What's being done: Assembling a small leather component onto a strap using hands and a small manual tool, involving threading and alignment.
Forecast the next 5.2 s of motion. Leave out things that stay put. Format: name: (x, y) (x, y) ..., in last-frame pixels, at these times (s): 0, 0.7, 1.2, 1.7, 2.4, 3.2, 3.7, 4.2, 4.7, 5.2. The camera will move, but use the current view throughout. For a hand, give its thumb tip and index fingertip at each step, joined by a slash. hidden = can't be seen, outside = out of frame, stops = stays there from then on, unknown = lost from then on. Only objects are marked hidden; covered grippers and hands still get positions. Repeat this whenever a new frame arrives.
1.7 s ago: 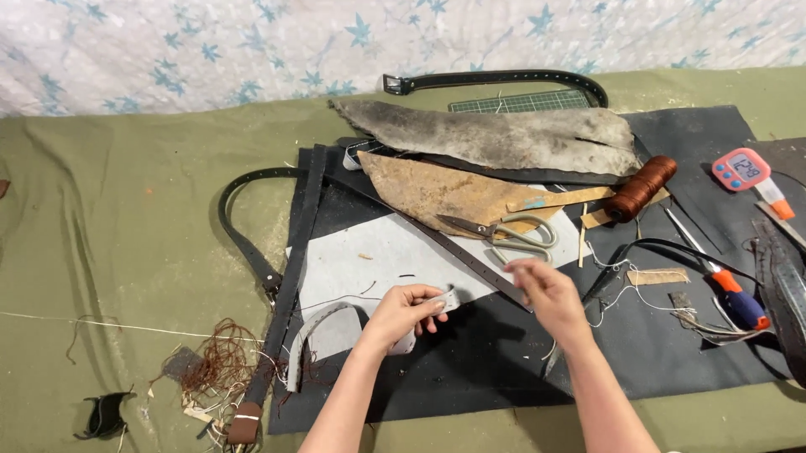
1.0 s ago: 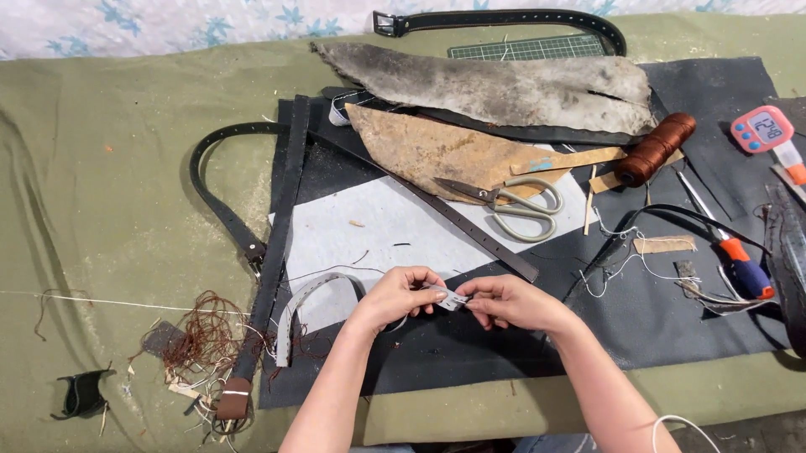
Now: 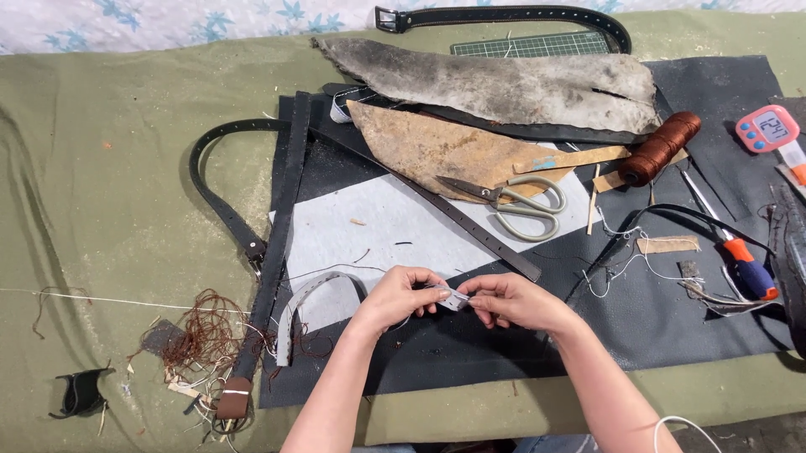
black leather strap with pale backing: (384, 320) (384, 320) (376, 310) (383, 305) (390, 313) (380, 333) (379, 334) (381, 336) (380, 335) (419, 347)
wooden-handled awl: (494, 302) (494, 302) (489, 288) (489, 296) (492, 297) (483, 294) (480, 293) (482, 285) (480, 285) (478, 293)
left hand: (443, 296)/(448, 287) (445, 296)/(449, 286) (455, 276)/(456, 276) (467, 286)/(464, 287) (476, 291)/(472, 291) (459, 277)/(455, 288) (457, 275)/(452, 287) (465, 276)/(457, 290) (457, 274)/(456, 285) (444, 265)/(448, 277)
right hand: (473, 301)/(457, 297) (474, 302)/(457, 293) (470, 280)/(459, 270) (474, 283)/(467, 276) (484, 283)/(478, 279) (474, 286)/(468, 281) (472, 285)/(466, 279) (479, 263)/(489, 295) (474, 278)/(474, 268) (465, 285)/(466, 289)

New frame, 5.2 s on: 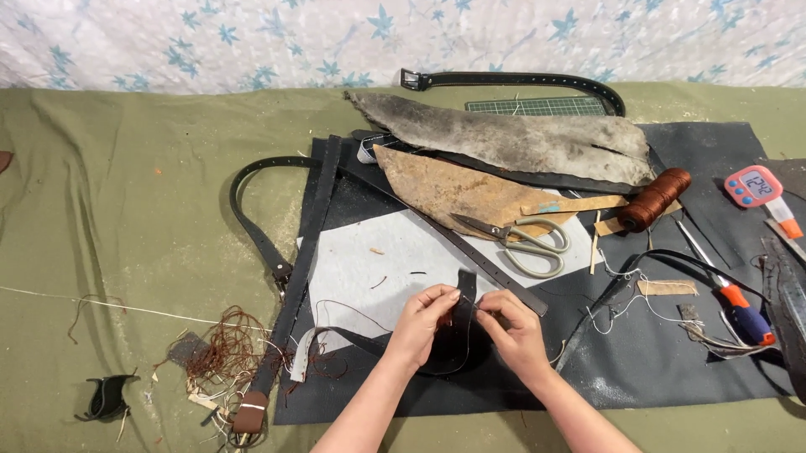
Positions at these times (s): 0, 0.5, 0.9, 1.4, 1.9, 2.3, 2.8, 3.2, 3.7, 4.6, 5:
wooden-handled awl: (491, 320) (482, 325) (478, 328) (478, 328) (480, 328) (482, 326) (487, 323) (491, 322) (513, 311) (507, 314) (507, 314)
left hand: (460, 292)/(464, 303) (452, 290)/(456, 300) (444, 286)/(447, 298) (438, 283)/(441, 291) (445, 285)/(444, 293) (445, 287)/(442, 294) (468, 313)/(444, 281) (452, 292)/(446, 296) (445, 290)/(441, 298) (458, 290)/(460, 293) (469, 293)/(463, 293)
right hand: (479, 312)/(480, 315) (481, 313)/(468, 313) (478, 316)/(459, 304) (474, 318)/(456, 308) (471, 323)/(457, 301) (475, 325)/(456, 299) (490, 324)/(466, 290) (483, 318)/(463, 291) (498, 299)/(495, 271) (475, 296)/(473, 299) (478, 298)/(476, 305)

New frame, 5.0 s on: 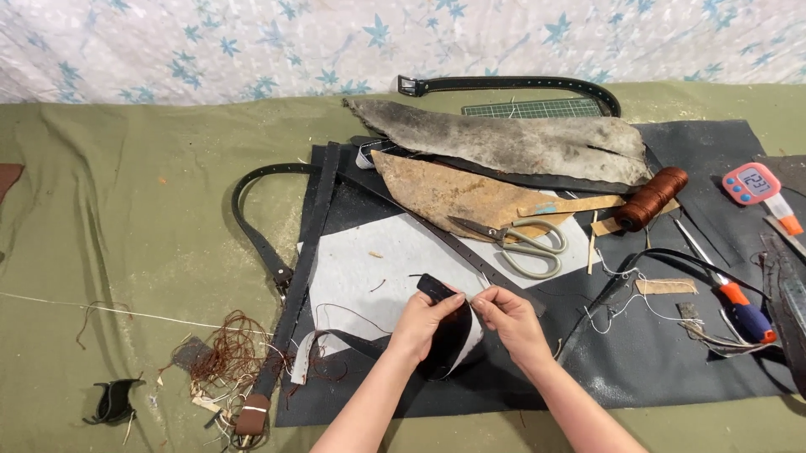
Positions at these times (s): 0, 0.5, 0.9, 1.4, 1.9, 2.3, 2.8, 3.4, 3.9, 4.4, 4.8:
black leather strap with pale backing: (435, 369) (435, 368) (434, 370) (440, 370) (416, 364) (413, 354) (419, 361) (443, 367) (471, 386) (531, 378) (511, 368)
left hand: (466, 294)/(460, 295) (462, 291)/(456, 292) (464, 295)/(458, 296) (488, 321)/(479, 314) (433, 289)/(428, 287) (417, 275)/(413, 276) (426, 271)/(430, 280) (483, 290)/(464, 315) (435, 241)/(437, 251) (383, 286)/(382, 295) (385, 308)/(375, 290)
right hand: (475, 300)/(474, 306) (469, 307)/(462, 292) (469, 305)/(465, 300) (495, 282)/(492, 279) (652, 264)/(647, 258) (691, 300)/(722, 272) (446, 302)/(444, 331) (475, 315)/(462, 346) (475, 415)/(468, 441) (608, 398)/(609, 396) (495, 315)/(506, 288)

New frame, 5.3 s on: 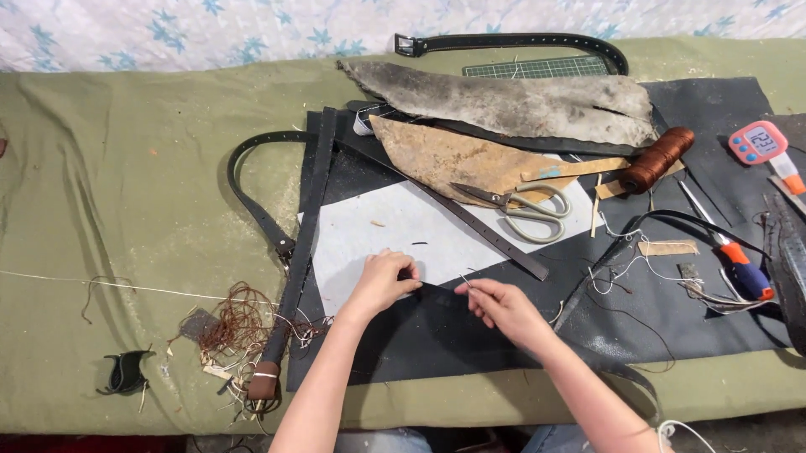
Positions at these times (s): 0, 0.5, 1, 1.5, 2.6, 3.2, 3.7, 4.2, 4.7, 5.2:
black leather strap with pale backing: (529, 337) (551, 336) (539, 340) (540, 349) (540, 346) (566, 348) (562, 345) (556, 344) (554, 347) (568, 354)
wooden-handled awl: (494, 306) (496, 285) (492, 301) (489, 316) (489, 311) (480, 302) (482, 306) (482, 309) (483, 305) (486, 300)
left hand: (419, 287)/(414, 283) (445, 291)/(448, 277) (439, 293)/(444, 283) (435, 296)/(440, 289) (442, 297)/(442, 284) (454, 281)/(456, 286) (464, 285)/(461, 291) (468, 288)/(463, 298) (423, 258)/(446, 297) (468, 282)/(467, 290)
right hand: (475, 292)/(459, 289) (466, 283)/(465, 271) (474, 288)/(452, 273) (467, 307)/(445, 296) (467, 302)/(447, 287) (469, 291)/(459, 275) (478, 297)/(471, 285) (476, 294)/(470, 296) (477, 299)/(479, 286) (490, 295)/(481, 290)

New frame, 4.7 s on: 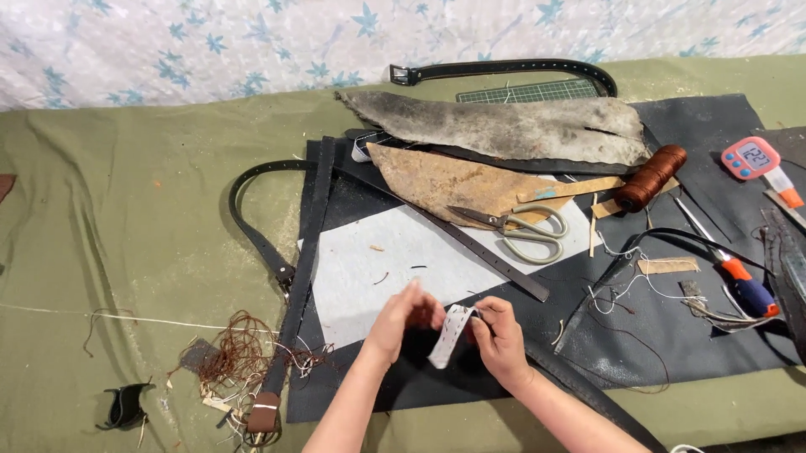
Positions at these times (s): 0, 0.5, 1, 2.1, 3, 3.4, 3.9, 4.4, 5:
black leather strap with pale backing: (554, 367) (566, 375) (568, 375) (566, 374) (530, 348) (520, 351) (533, 356) (556, 370) (559, 385)
wooden-handled awl: (481, 326) (484, 321) (491, 326) (492, 326) (538, 302) (555, 317) stops
left hand: (418, 280)/(442, 319) (465, 303)/(463, 311) (463, 304)/(463, 304) (447, 294)/(454, 296) (436, 286)/(437, 286) (442, 293)/(443, 293) (431, 288)/(433, 283) (435, 289)/(438, 289) (436, 289)/(427, 301)
right hand: (475, 319)/(477, 306) (488, 316)/(479, 311) (472, 327)/(480, 321) (475, 327)/(467, 300) (502, 306)/(511, 285) (507, 302)/(490, 294) (685, 322)/(721, 313) (455, 300)/(455, 297) (451, 336)/(459, 339)

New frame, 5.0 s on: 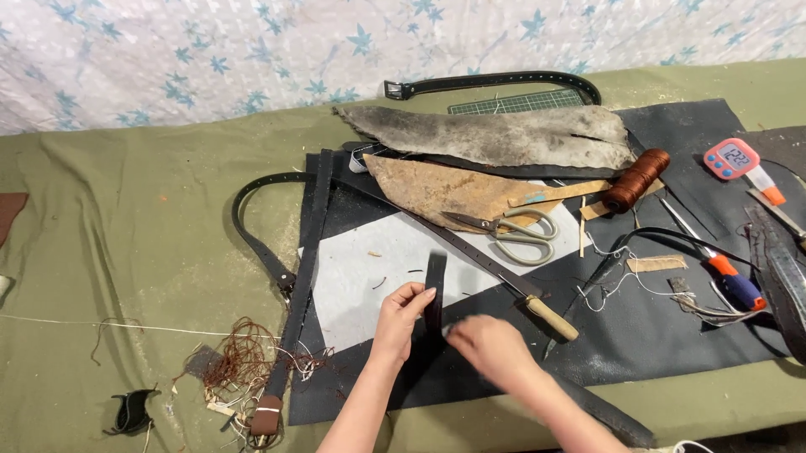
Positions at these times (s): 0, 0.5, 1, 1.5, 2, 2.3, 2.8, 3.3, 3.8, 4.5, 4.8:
black leather strap with pale backing: (554, 380) (467, 354) (455, 322) (434, 306) (418, 317) (394, 311) (389, 313) (385, 314) stops
wooden-handled awl: (544, 312) (544, 312) (544, 312) (544, 312) (544, 312) (539, 299) (539, 303) (512, 295) (514, 293) (521, 278) (502, 296)
strand of thin brown thread: (639, 338) (639, 338) (472, 405) hidden hidden hidden hidden hidden hidden hidden hidden
left hand: (434, 291)/(424, 302) (455, 304)/(461, 302) (465, 320)/(476, 332) (387, 325)/(385, 340) (342, 347)/(338, 365) (338, 315)/(333, 291) (459, 318)/(465, 308) (466, 319)/(465, 299) (466, 317)/(466, 299) (449, 293)/(463, 287) (455, 302)/(457, 296)
right hand: (450, 338)/(458, 341) (482, 281)/(476, 299) (526, 235)/(532, 263) (578, 231)/(564, 243) (561, 252)/(555, 256) (521, 295)/(532, 270) (532, 305)/(523, 288) (484, 308)/(483, 286) (495, 296)/(489, 289) (502, 275)/(490, 266) (484, 292)/(463, 292)

